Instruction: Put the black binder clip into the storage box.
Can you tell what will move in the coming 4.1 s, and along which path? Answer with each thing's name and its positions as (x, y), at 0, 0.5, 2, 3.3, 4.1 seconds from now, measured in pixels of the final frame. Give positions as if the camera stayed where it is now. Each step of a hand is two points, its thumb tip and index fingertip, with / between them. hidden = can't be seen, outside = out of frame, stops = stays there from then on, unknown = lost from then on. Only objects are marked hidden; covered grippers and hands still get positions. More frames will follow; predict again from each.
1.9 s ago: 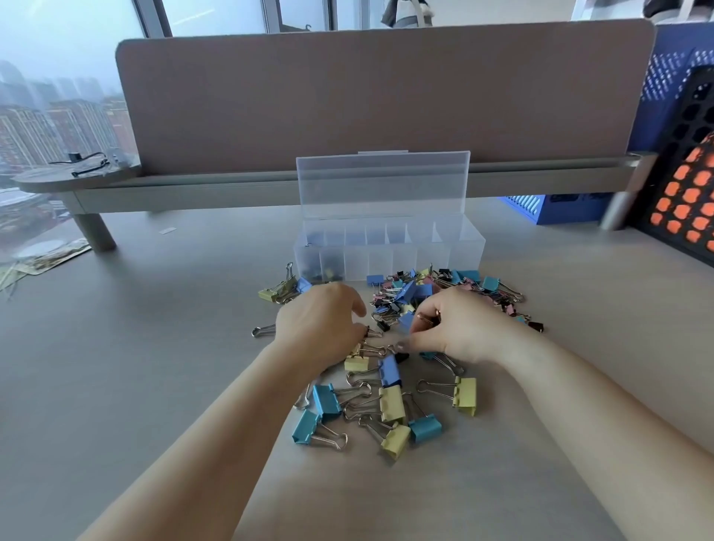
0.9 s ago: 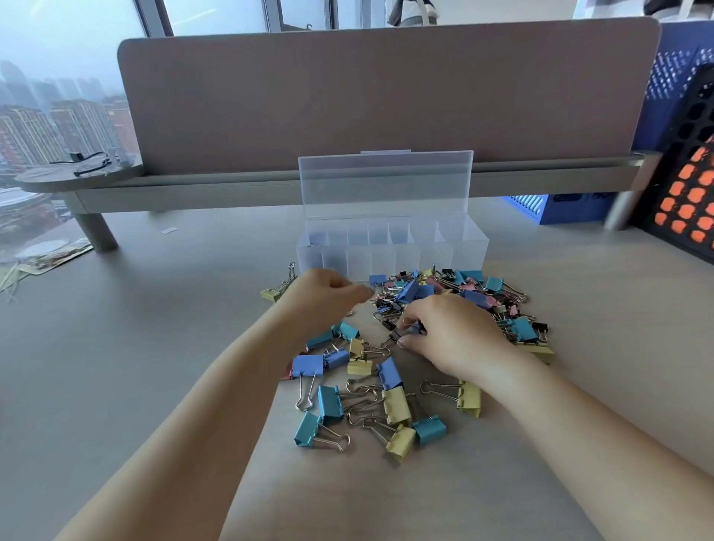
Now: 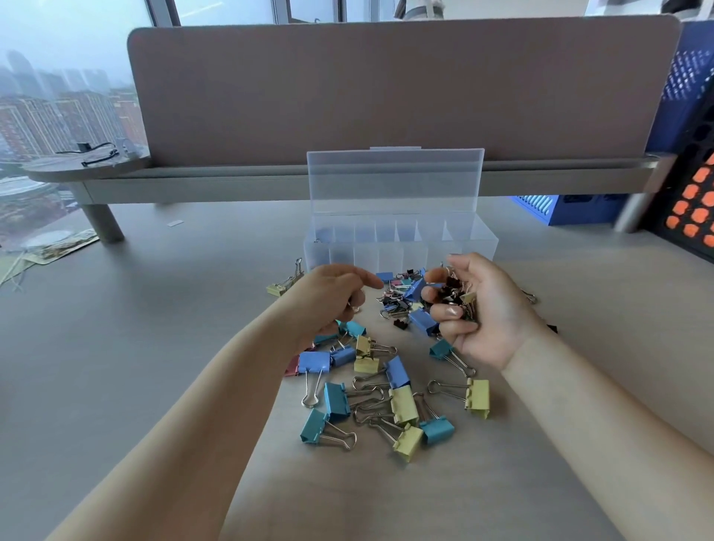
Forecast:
bunch of small, mostly black binder clips: (349, 303) hidden (338, 279) hidden (386, 300)
bunch of small black, blue and yellow binder clips: (455, 297) (471, 300) (393, 296) hidden hidden
left hand: (353, 286)/(380, 290) (418, 316)/(396, 307) (361, 262)/(356, 263) (375, 271)/(388, 276) (402, 300)/(407, 291)
right hand: (439, 264)/(434, 280) (445, 266)/(450, 295) (377, 290)/(380, 284) (389, 262)/(410, 279) (409, 295)/(407, 291)

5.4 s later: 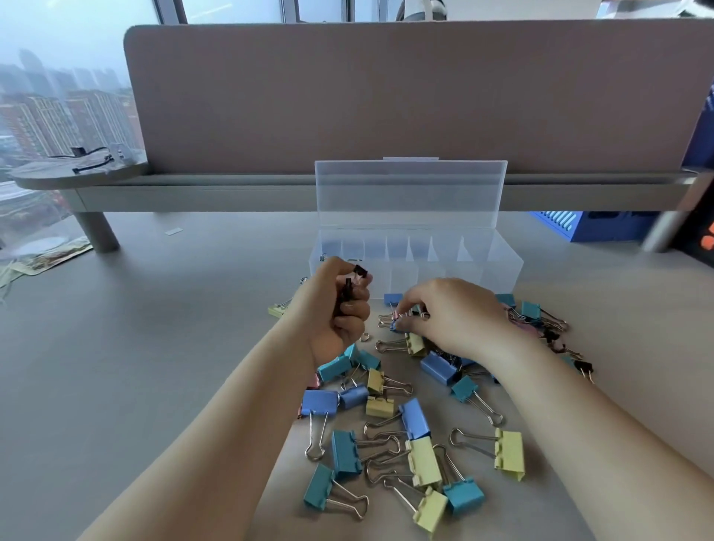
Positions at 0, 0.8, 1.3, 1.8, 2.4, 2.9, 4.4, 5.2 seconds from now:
bunch of small, mostly black binder clips: (347, 291) hidden hidden hidden hidden hidden (358, 300) (372, 309)
bunch of small black, blue and yellow binder clips: (417, 312) (441, 298) (458, 287) hidden hidden (409, 316) hidden (449, 288)
left hand: (360, 276)/(368, 282) (355, 282)/(375, 287) (378, 308)/(378, 304) (372, 321)/(373, 325) (365, 321)/(364, 332) (377, 325)/(377, 325) (372, 291)/(378, 289) (395, 311)/(393, 311)
right hand: (390, 313)/(394, 303) (402, 289)/(399, 304) (435, 241)/(439, 271) (395, 323)/(442, 324) (434, 326)/(466, 317) (410, 311)/(391, 306) (396, 320)/(428, 325) (428, 273)/(422, 284)

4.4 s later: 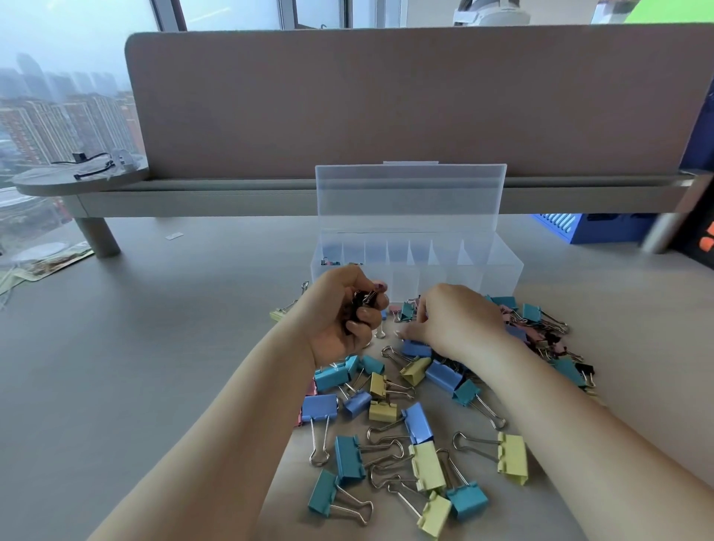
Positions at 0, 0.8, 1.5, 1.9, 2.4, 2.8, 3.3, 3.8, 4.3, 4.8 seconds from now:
bunch of small, mostly black binder clips: (359, 305) (373, 313) (355, 306) (363, 306) hidden hidden hidden (325, 257) (321, 233) (331, 259)
bunch of small black, blue and yellow binder clips: hidden (450, 292) (455, 298) (418, 321) (449, 294) (461, 282) (468, 284) (446, 261) (372, 232) (353, 260)
left hand: (374, 295)/(379, 294) (396, 314)/(394, 315) (369, 275)/(364, 293) (370, 277)/(389, 285) (386, 302)/(380, 290) (384, 305)/(382, 294) (382, 305)/(377, 302) (339, 245)/(337, 243) (310, 204)/(323, 200) (303, 192)/(333, 196)
right hand: (397, 324)/(430, 328) (429, 277)/(423, 287) (423, 263)/(427, 281) (393, 340)/(391, 325) (426, 272)/(427, 282) (438, 258)/(434, 270) (456, 248)/(442, 265) (432, 234)/(427, 242) (378, 202)/(371, 212) (377, 187)/(344, 205)

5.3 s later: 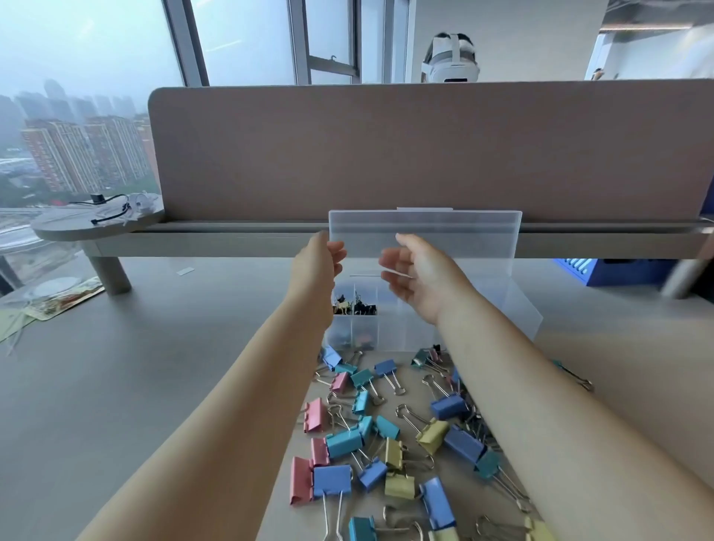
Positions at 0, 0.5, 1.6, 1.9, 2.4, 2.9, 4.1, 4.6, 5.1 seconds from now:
left hand: (327, 237)/(348, 246) (430, 364)/(445, 365) (424, 373)/(435, 358) (429, 361)/(425, 344) (426, 356)/(432, 339) (418, 351)/(429, 339) (428, 351)/(419, 352) (395, 326)/(403, 326) (412, 343)/(415, 338)
right hand: (396, 238)/(380, 255) (473, 361)/(458, 355) (436, 390)/(441, 372) (443, 380)/(443, 371) (474, 346)/(473, 346) (465, 377)/(446, 365) (503, 313)/(499, 330) (467, 342)/(481, 356) (475, 336)/(482, 352)

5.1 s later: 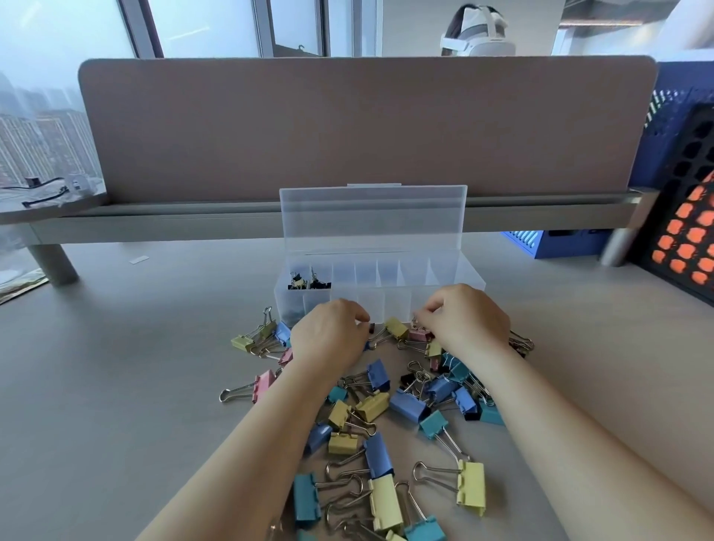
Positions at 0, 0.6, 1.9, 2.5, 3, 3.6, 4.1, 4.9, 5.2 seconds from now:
bunch of small black and blue binder clips: hidden hidden (353, 328) (350, 330) (377, 363) (388, 372) (357, 325) (368, 341) (377, 355)
bunch of small pink, yellow and black binder clips: hidden (412, 303) hidden hidden hidden (459, 328) (466, 327) (477, 326) (474, 339)
left hand: (363, 314)/(367, 310) (374, 326)/(365, 329) (373, 325)/(370, 328) (376, 313)/(369, 324) (398, 381)/(401, 373) (414, 393)/(409, 382) (371, 312)/(371, 323) (389, 317)/(395, 318) (397, 334)/(408, 348)
right hand: (423, 305)/(431, 319) (415, 292)/(415, 300) (422, 376)/(396, 368) (409, 375)/(408, 363) (413, 366)/(412, 367) (442, 308)/(439, 312) (406, 378)/(418, 375) (471, 304)/(461, 315) (436, 320)/(441, 327)

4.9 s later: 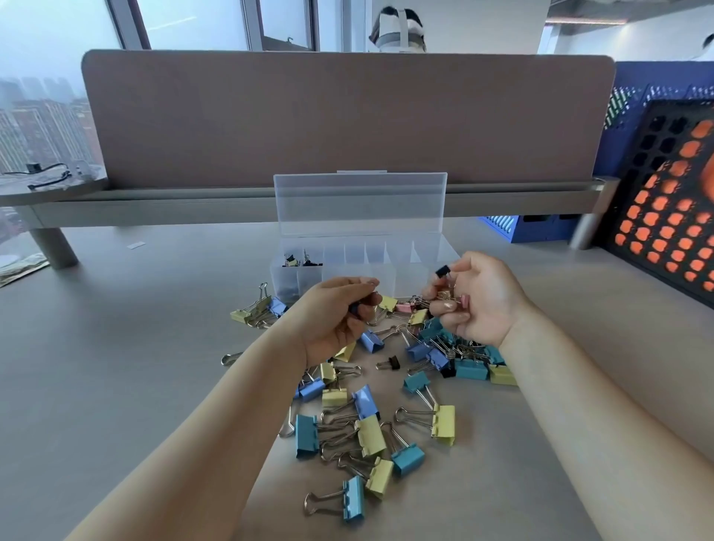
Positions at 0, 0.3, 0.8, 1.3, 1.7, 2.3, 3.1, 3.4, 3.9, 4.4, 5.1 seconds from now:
bunch of small black and blue binder clips: (356, 308) (364, 320) (378, 340) (387, 332) (395, 325) hidden hidden hidden hidden (398, 334) (405, 343)
bunch of small pink, yellow and black binder clips: (452, 293) (449, 305) (481, 350) (492, 340) (501, 331) hidden hidden hidden hidden (495, 327) hidden
left hand: (374, 287)/(380, 287) (382, 301)/(392, 314) (406, 362)/(392, 350) (413, 314)/(397, 332) (396, 311)/(415, 319) (434, 342)/(435, 319) (421, 339)/(420, 332) (426, 344)/(427, 334) (418, 335)/(415, 337) (408, 335)/(416, 329) (419, 341)/(413, 330)
right hand: (446, 274)/(438, 284) (416, 289)/(421, 296) (448, 375)/(450, 370) (438, 364)/(455, 363) (477, 313)/(482, 323) (453, 354)/(462, 344) (465, 345)/(461, 346) (459, 357)/(449, 349) (450, 363)/(460, 361) (472, 305)/(477, 320) (419, 339)/(446, 350)

